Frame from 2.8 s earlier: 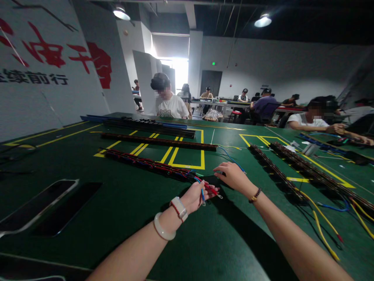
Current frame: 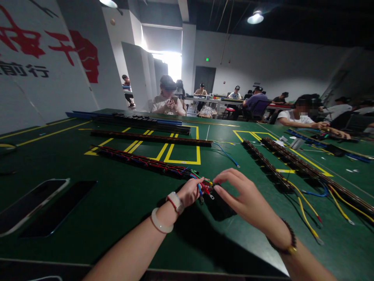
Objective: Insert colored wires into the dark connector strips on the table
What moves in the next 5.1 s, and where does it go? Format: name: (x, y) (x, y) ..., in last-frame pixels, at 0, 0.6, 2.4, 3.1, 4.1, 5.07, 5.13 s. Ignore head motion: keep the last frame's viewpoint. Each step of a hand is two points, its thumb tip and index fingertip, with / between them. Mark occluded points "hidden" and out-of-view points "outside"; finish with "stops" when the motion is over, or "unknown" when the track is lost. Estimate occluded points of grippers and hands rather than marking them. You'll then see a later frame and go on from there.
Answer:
small black plastic socket housing: (222, 205) (229, 202) (234, 173) (234, 173) (234, 173) (231, 178) (231, 178)
left hand: (206, 178)/(207, 180) (205, 176)/(209, 178) (204, 179)/(208, 181) (202, 183)/(203, 184) (201, 177)/(192, 190) (204, 180)/(201, 187) (204, 179)/(201, 186)
right hand: (220, 192)/(216, 188) (217, 189)/(214, 182) (208, 159)/(205, 169) (203, 150)/(197, 156) (210, 174)/(205, 167) (215, 181)/(209, 172) (215, 182)/(210, 174)

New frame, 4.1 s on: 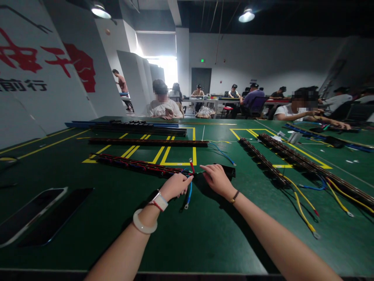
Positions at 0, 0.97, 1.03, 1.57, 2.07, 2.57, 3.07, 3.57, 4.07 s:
small black plastic socket housing: (228, 172) (226, 177) (226, 177) (229, 196) (225, 214) (228, 202) (227, 166) (225, 163) (222, 166)
left hand: (195, 178)/(187, 192) (198, 181)/(195, 188) (197, 180)/(195, 187) (199, 180)/(204, 179) (204, 177)/(206, 185) (198, 180)/(203, 185) (198, 184)/(198, 192) (198, 182)/(201, 186) (194, 177)/(196, 187)
right hand: (204, 175)/(199, 167) (210, 181)/(205, 172) (210, 181)/(206, 174) (207, 185)/(205, 185) (194, 189)/(198, 190) (207, 180)/(209, 180) (208, 170)/(201, 170) (205, 170)/(201, 168) (198, 184)/(194, 182)

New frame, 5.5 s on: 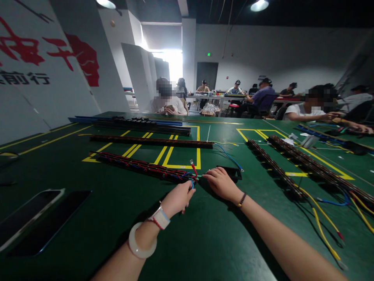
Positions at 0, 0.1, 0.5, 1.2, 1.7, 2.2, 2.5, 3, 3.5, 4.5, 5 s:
dark connector strip with red, blue and green wires: (147, 169) (148, 168) (147, 168) (147, 168) (147, 167) (146, 164) (145, 163) (145, 163) stops
small black plastic socket housing: (230, 174) (230, 174) (230, 174) (230, 174) (230, 174) (230, 174) (231, 172) (232, 213) (228, 218) (234, 210) (215, 160)
left hand: (196, 191)/(194, 194) (195, 191)/(193, 194) (195, 182)/(190, 193) (200, 190)/(195, 198) (203, 184)/(204, 193) (206, 187)/(205, 190) (203, 187)/(202, 190) (204, 185)/(205, 187) (202, 186)/(203, 185) (202, 186)/(204, 191) (200, 186)/(197, 197)
right hand: (211, 182)/(202, 178) (211, 182)/(202, 177) (208, 175)/(201, 165) (212, 182)/(211, 186) (206, 194)/(209, 195) (202, 188)/(206, 191) (206, 183)/(205, 178) (201, 205)/(203, 192) (207, 191)/(202, 191) (216, 186)/(208, 185) (207, 169)/(201, 169)

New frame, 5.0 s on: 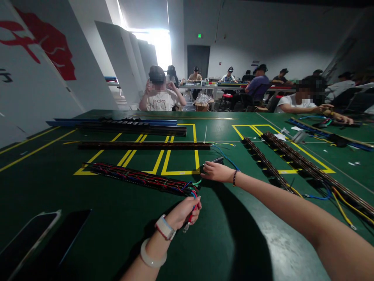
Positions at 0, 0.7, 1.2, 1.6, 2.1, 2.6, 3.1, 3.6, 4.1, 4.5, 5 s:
small black plastic socket housing: (214, 165) (230, 182) (230, 182) (230, 182) (230, 182) (230, 182) (230, 182) (230, 182) (230, 188) (232, 192) (237, 216)
left hand: (202, 197)/(200, 207) (202, 194)/(201, 201) (200, 194)/(201, 200) (195, 200)/(193, 194) (201, 193)/(201, 201) (195, 201)/(193, 204) (195, 199)/(192, 208) (199, 203)/(197, 206) (202, 199)/(199, 205) (206, 196)/(208, 198) (208, 187)/(209, 193)
right hand: (207, 175)/(201, 175) (208, 212)/(198, 205) (197, 176)/(198, 181) (178, 180)/(178, 179) (213, 187)/(207, 183) (214, 189)/(206, 183) (208, 189)/(203, 178) (205, 187)/(202, 187) (215, 189)/(208, 179) (214, 196)/(212, 189) (212, 200)/(211, 199)

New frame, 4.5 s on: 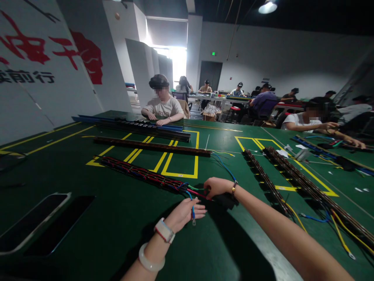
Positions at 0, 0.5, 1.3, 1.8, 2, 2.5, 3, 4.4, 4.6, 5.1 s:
small black plastic socket housing: (226, 200) (227, 224) (227, 198) (218, 182) (215, 170) (220, 177) stops
left hand: (199, 199)/(201, 201) (202, 190)/(202, 196) unknown
right hand: (207, 200)/(206, 194) (204, 203)/(204, 202) (212, 187)/(206, 186) (206, 180)/(203, 180) (201, 176)/(199, 176) (210, 191)/(204, 184) (206, 196)/(203, 196) (212, 191)/(206, 188) stops

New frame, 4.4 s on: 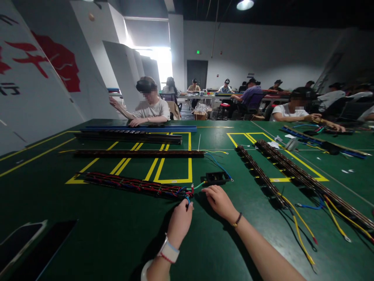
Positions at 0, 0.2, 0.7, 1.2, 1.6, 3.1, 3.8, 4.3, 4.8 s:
small black plastic socket housing: (216, 178) (216, 178) (216, 178) (216, 178) (216, 178) (220, 207) (224, 234) (225, 216) (221, 182)
left hand: (193, 203)/(192, 209) (190, 207)/(189, 213) (193, 207)/(188, 215) (190, 204)/(187, 212) (191, 205)/(188, 213) (196, 204)/(201, 203) (198, 204)/(200, 207) stops
right hand: (208, 195)/(202, 192) (208, 193)/(202, 191) (209, 194)/(203, 191) (192, 199)/(183, 195) (203, 196)/(203, 200) (207, 193)/(205, 192) (199, 221)/(202, 209) (206, 199)/(201, 198) (200, 189)/(198, 191)

